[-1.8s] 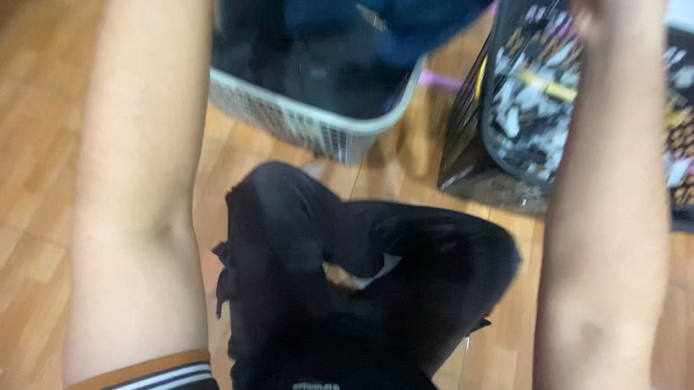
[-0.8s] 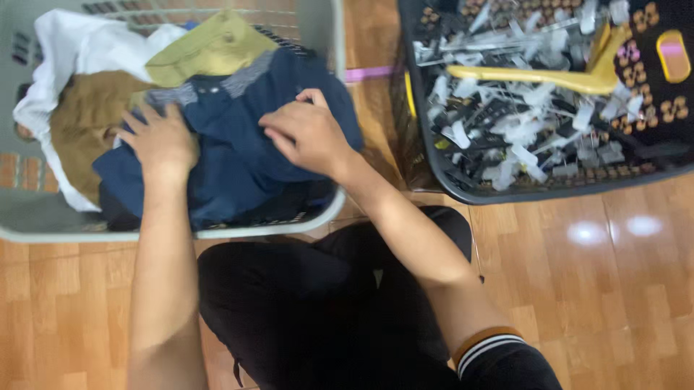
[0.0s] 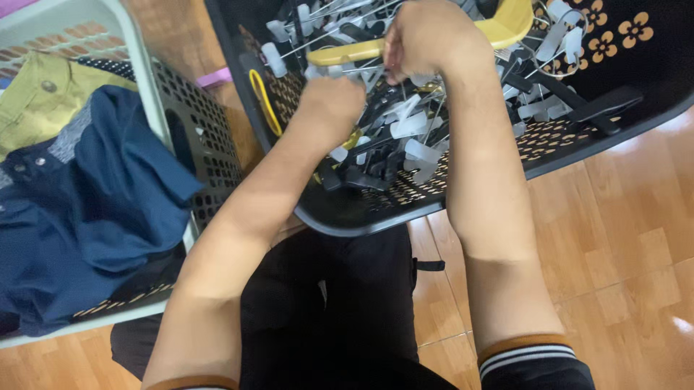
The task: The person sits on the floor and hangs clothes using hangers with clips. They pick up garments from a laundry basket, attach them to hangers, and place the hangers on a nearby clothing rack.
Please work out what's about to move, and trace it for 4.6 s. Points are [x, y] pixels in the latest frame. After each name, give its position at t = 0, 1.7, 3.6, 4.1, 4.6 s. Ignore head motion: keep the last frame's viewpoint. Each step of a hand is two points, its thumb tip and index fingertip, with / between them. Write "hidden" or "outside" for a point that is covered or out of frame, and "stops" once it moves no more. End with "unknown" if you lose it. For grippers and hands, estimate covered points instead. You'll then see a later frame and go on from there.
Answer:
metal hanger with white clips: hidden hidden outside [152, 115] [57, 284]
yellow hanger: [499, 30] [499, 30] hidden [444, 37] [444, 37]
left hand: [348, 114]/[354, 105] [329, 46]/[335, 30] [329, 2]/[344, 8] [173, 121]/[169, 99] [83, 272]/[68, 271]
right hand: [400, 78]/[397, 62] [395, 87]/[414, 62] unknown

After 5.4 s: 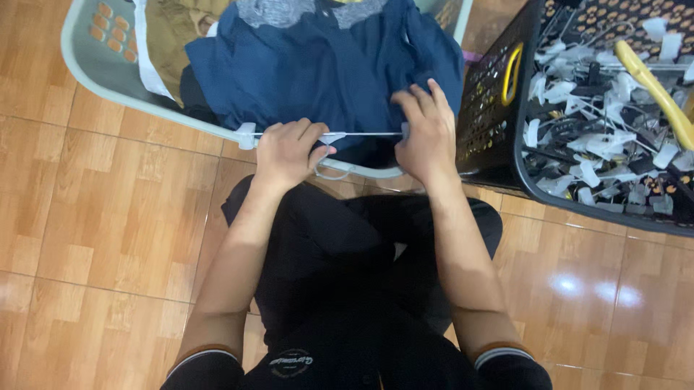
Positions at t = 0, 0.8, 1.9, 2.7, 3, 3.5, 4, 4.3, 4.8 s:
navy shorts with grey waistband: [325, 70] [325, 70] [325, 70] [325, 70] [325, 70] [363, 125] [347, 126] [335, 134] [340, 136]
metal hanger with white clips: [329, 134] [392, 173] [402, 125] [401, 118] [430, 146] [447, 129] [418, 99] [416, 100] [369, 79]
pale green laundry basket: [266, 54] [329, 84] [329, 76] stops
left hand: [334, 148]/[323, 131] [400, 177]/[391, 172] [329, 127]/[322, 104] [322, 127]/[317, 112] [339, 130]/[340, 106] [330, 65]/[326, 52] [295, 87]/[280, 54] [294, 109]/[282, 74] [277, 118]/[277, 100]
right hand: [409, 133]/[396, 106] [468, 187]/[463, 177] [382, 129]/[401, 117] [391, 123]/[409, 114] [352, 144]/[354, 114] [383, 96]/[381, 55] [331, 98]/[341, 46] [323, 109]/[335, 54] [308, 93]/[307, 71]

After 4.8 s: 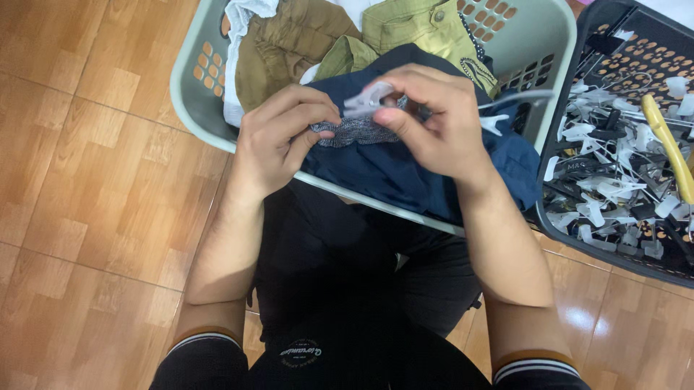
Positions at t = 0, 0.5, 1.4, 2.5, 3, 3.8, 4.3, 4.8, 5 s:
navy shorts with grey waistband: [385, 157] [396, 163] [369, 156] [320, 151] [359, 154] [384, 142] [422, 159] [393, 170] [408, 163]
metal hanger with white clips: [434, 112] [424, 100] [442, 121] [307, 85] [357, 102] [390, 115] [375, 120] [342, 132] [346, 122]
left hand: [325, 131]/[332, 116] [334, 137]/[337, 121] [295, 124]/[273, 84] [213, 123]/[187, 98] [249, 109]/[232, 79] [470, 162]/[486, 129] [451, 173]/[453, 138] [415, 166]/[418, 137] [413, 155]/[413, 122]
right hand: [370, 116]/[371, 93] [358, 136]/[354, 120] [348, 182]/[329, 111] [345, 135]/[352, 103] [472, 116]/[470, 84] [458, 162]/[471, 133] [485, 150]/[502, 130] [401, 153]/[402, 129] [425, 150]/[418, 125]

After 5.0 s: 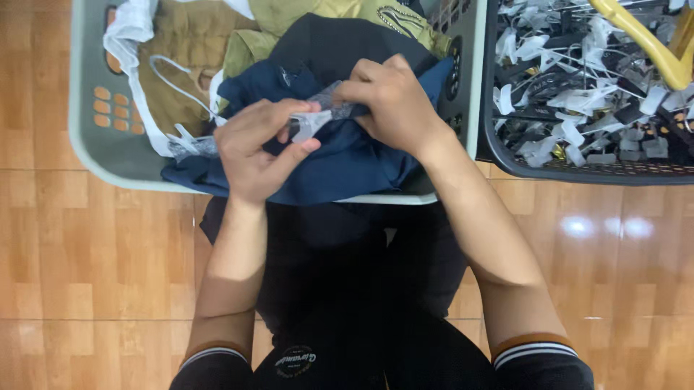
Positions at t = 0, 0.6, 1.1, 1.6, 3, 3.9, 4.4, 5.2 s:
navy shorts with grey waistband: [331, 146] [320, 153] [331, 155] [338, 157] [340, 98] [315, 158] [315, 158] [323, 162]
metal hanger with white clips: [233, 130] [232, 141] [241, 146] [256, 143] outside [398, 131] [399, 127] [371, 129]
left hand: [323, 140]/[308, 106] [331, 146]/[315, 114] [348, 122]/[333, 103] [367, 138]/[351, 109] outside [301, 98]/[252, 90] [304, 122]/[261, 76] [286, 125]/[252, 90]
right hand: [359, 122]/[339, 99] [352, 153]/[362, 120] [380, 121]/[398, 119] [389, 122]/[408, 123] [514, 29]/outside [307, 121]/[318, 41] [301, 100]/[300, 41] [312, 171]/[311, 128]

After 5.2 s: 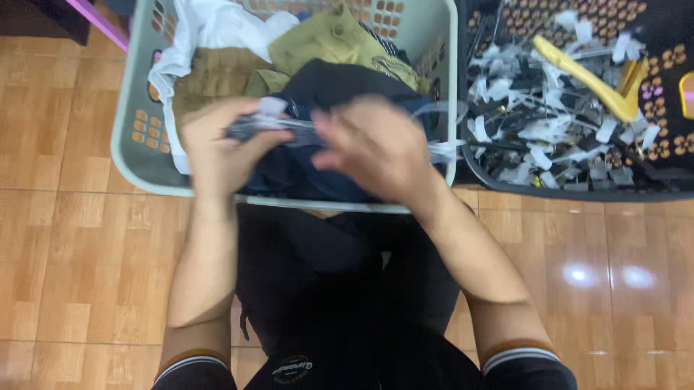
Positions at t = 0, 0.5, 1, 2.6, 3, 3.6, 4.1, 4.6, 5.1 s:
navy shorts with grey waistband: [320, 157] [288, 124] [302, 96] hidden [343, 98] [342, 76] [330, 89] hidden hidden
metal hanger with white clips: [358, 130] [257, 51] [294, 2] hidden hidden outside [343, 23] hidden hidden
left hand: [290, 132]/[265, 103] [137, 78]/[109, 55] [149, 30]/[133, 12] unknown
right hand: [311, 161]/[311, 120] [389, 65]/[398, 52] [427, 15]/[434, 0] unknown

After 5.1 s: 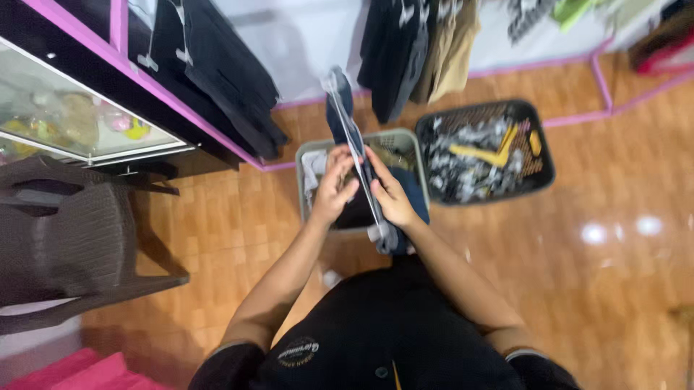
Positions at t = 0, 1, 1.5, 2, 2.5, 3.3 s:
navy shorts with grey waistband: [363, 163] [291, 110] [325, 120] [320, 104] [329, 68] [376, 22]
metal hanger with white clips: [354, 152] [261, 82] [306, 103] [321, 90] [333, 56] outside
left hand: [356, 182]/[358, 162] [261, 110]/[267, 81] [325, 136]/[314, 115] [324, 124]/[323, 106] [333, 89]/[332, 69] [370, 22]/[369, 14]
right hand: [370, 180]/[367, 150] [384, 142]/[376, 143] [342, 157]/[339, 123] [317, 127]/[323, 104] [332, 87]/[334, 69] [362, 37]/[374, 10]

